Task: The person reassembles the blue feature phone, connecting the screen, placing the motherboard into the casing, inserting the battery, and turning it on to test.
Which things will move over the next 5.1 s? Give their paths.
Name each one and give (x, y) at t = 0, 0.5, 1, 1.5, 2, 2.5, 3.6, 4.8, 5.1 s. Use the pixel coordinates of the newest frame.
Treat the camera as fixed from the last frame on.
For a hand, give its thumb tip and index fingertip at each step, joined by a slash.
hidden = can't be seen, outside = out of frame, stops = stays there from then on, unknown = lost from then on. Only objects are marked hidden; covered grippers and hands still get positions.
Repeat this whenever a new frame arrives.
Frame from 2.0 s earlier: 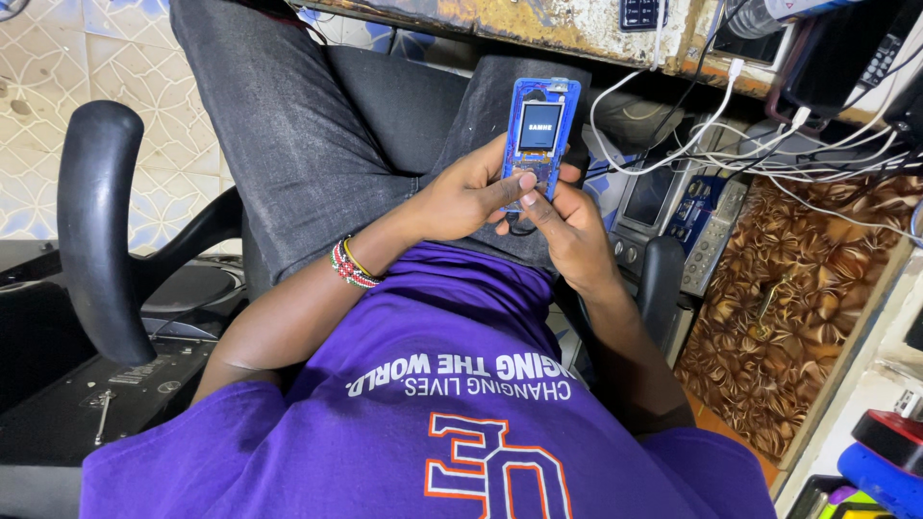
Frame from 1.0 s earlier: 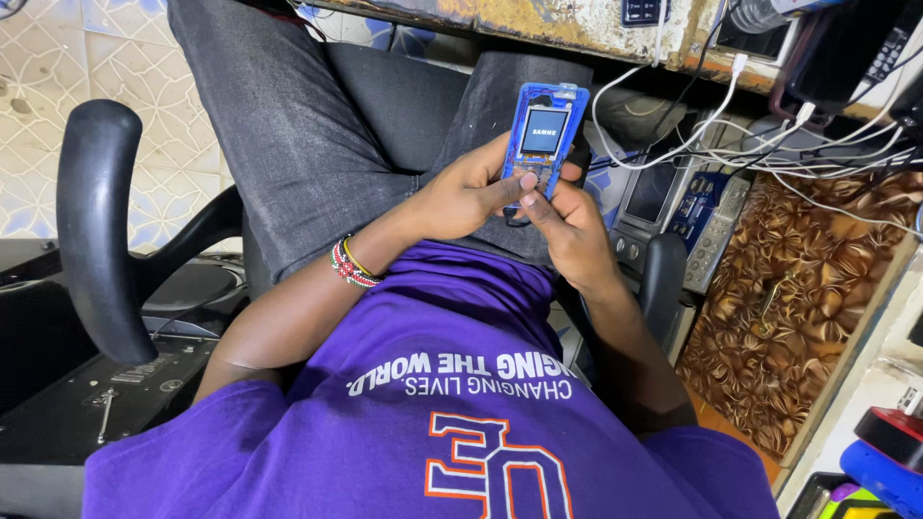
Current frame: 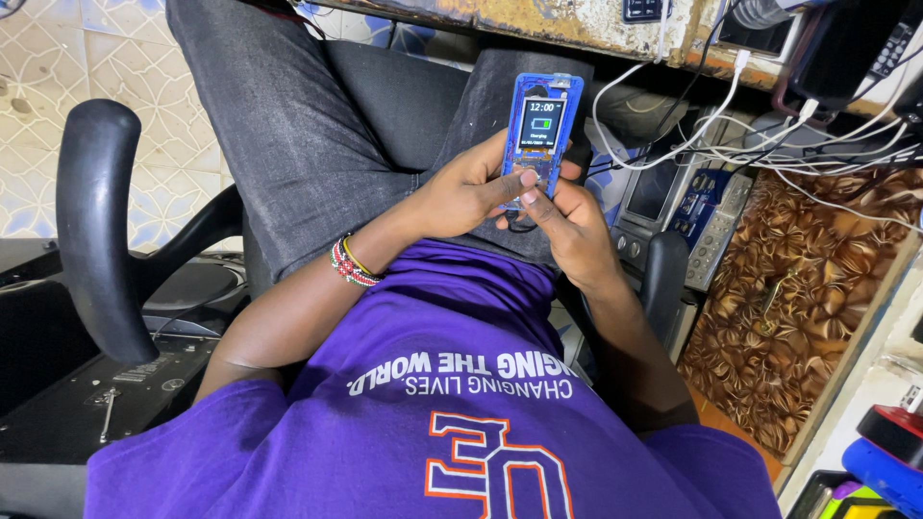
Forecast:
blue feature phone: (539, 138) (534, 137) (534, 138) (539, 140) (526, 150) (526, 150) (504, 152) (497, 155) (497, 155)
left hand: (541, 178)/(557, 174) (538, 177)/(554, 168) (537, 176)/(554, 165) (536, 169)/(552, 172) (526, 151)/(554, 134) (528, 150)/(550, 142) (504, 129)/(514, 119) (497, 136)/(505, 122) (499, 132)/(505, 123)

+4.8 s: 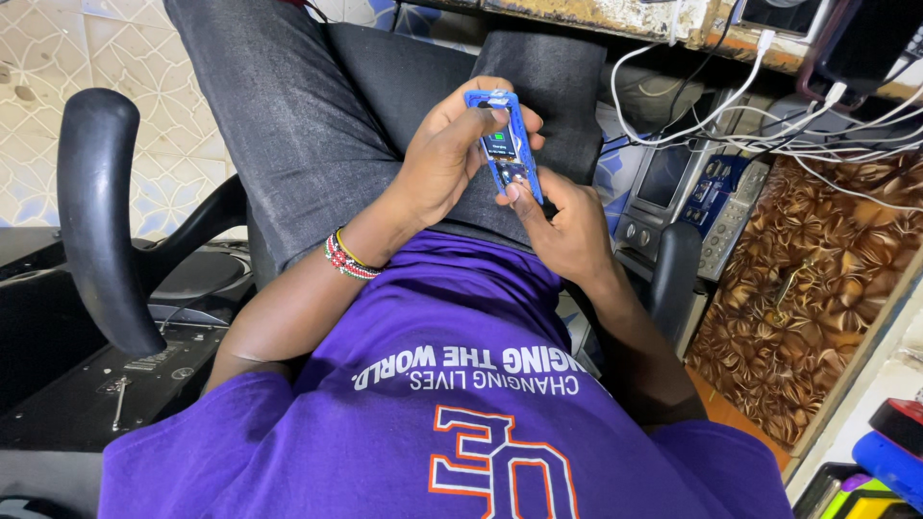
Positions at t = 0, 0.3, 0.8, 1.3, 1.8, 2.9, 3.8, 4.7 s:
blue feature phone: (505, 144) (504, 145) (502, 146) (499, 146) (506, 142) (497, 111) (489, 113) (488, 113)
left hand: (504, 125)/(513, 109) (507, 121)/(513, 110) (507, 125)/(511, 112) (499, 126)/(507, 106) (494, 113)/(522, 95) (490, 117)/(533, 85) (491, 108)/(532, 99) (492, 110)/(531, 101)
right hand: (514, 196)/(505, 201) (514, 195)/(506, 199) (513, 195)/(506, 197) (512, 196)/(505, 202) (513, 194)/(501, 202) (576, 120)/(566, 112) outside outside

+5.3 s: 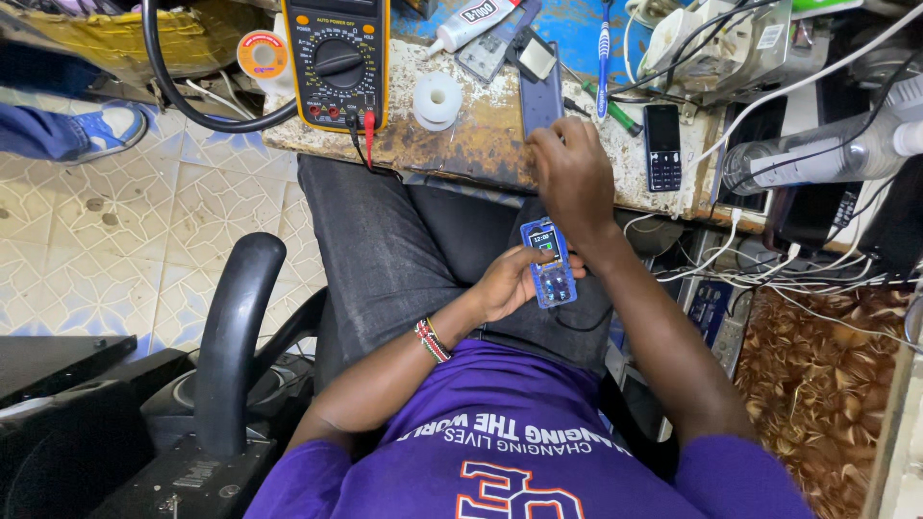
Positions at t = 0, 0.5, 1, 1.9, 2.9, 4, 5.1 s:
blue phone back cover: (541, 101) (531, 128) (538, 143) (551, 168) stops
small black and white screen module: (534, 58) (523, 91) (533, 98) (550, 111) (550, 111) hidden hidden
left hand: (555, 263)/(576, 256) (558, 265)/(572, 257) (517, 223)/(573, 244) (555, 252)/(576, 247) (578, 296)/(585, 267) (581, 292)/(583, 266) (578, 288)/(580, 266)

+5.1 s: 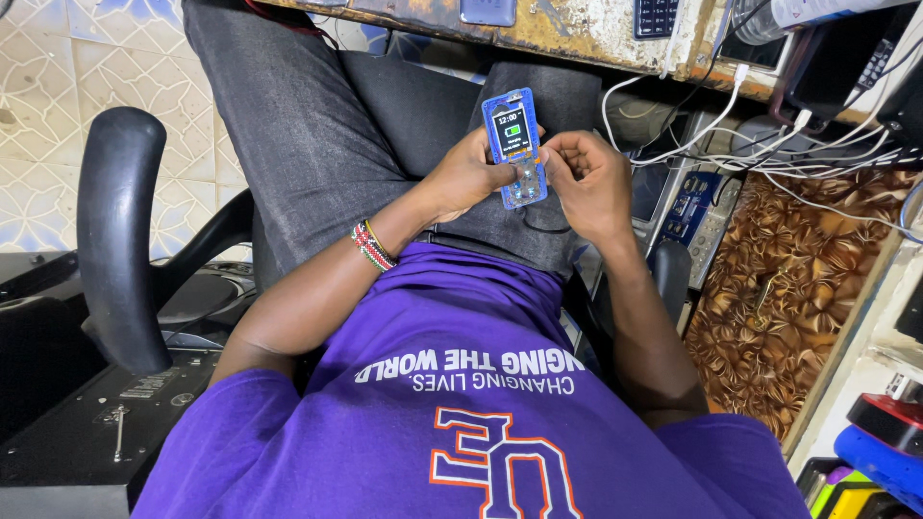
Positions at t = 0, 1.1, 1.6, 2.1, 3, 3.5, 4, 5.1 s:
right hand: (544, 158)/(545, 157) (555, 159)/(544, 153) (549, 161)/(540, 152) (550, 170)/(541, 164) (547, 167)/(539, 175) stops

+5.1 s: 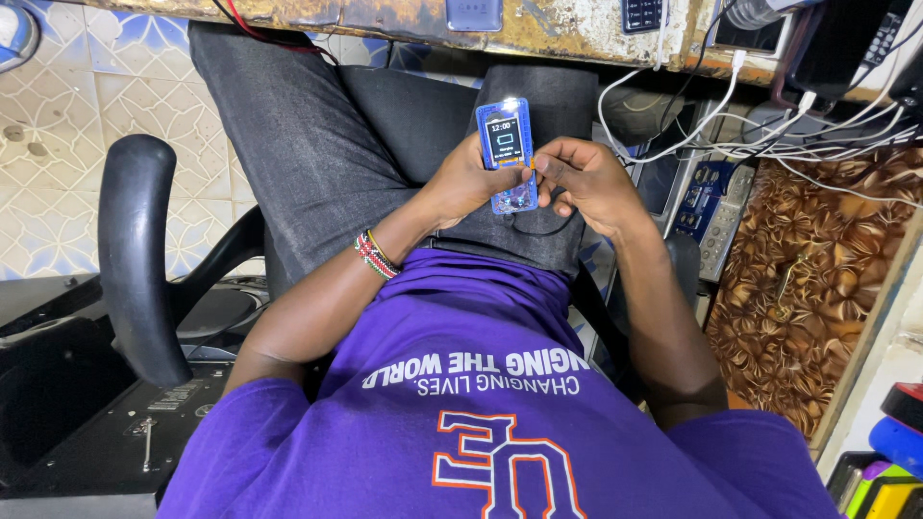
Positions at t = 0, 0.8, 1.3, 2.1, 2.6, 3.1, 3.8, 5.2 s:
blue feature phone: (508, 157) (506, 151) (479, 123) (476, 122) (485, 126) (483, 126) (474, 117) (483, 121)
black charging cable: (537, 234) (538, 230) (519, 188) (519, 200) (526, 206) (522, 201) (514, 198) (535, 178)
tiny orange switch piece: (534, 163) (532, 157) (508, 123) (511, 127) (514, 129) (512, 125) hidden (511, 126)
left hand: (535, 184)/(531, 159) (534, 180)/(528, 155) (509, 139)/(505, 101) (504, 135)/(497, 97) (515, 143)/(508, 107) (515, 143)/(507, 108) (502, 133)/(494, 96) (500, 154)/(508, 102)
right hand: (537, 166)/(532, 172) (545, 159)/(538, 171) (504, 206)/(522, 200) (506, 195)/(531, 213) (534, 164)/(525, 140) (518, 178)/(533, 158) (499, 193)/(523, 210) (526, 184)/(539, 192)

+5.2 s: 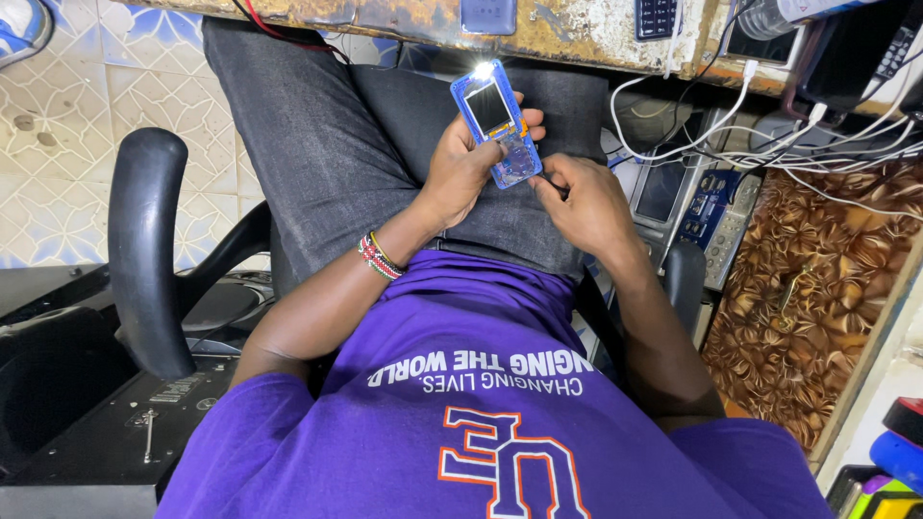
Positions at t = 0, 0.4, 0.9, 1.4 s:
right hand: (536, 188)/(548, 196) (530, 191)/(541, 201) (529, 194)/(537, 201) (526, 199)/(546, 216)

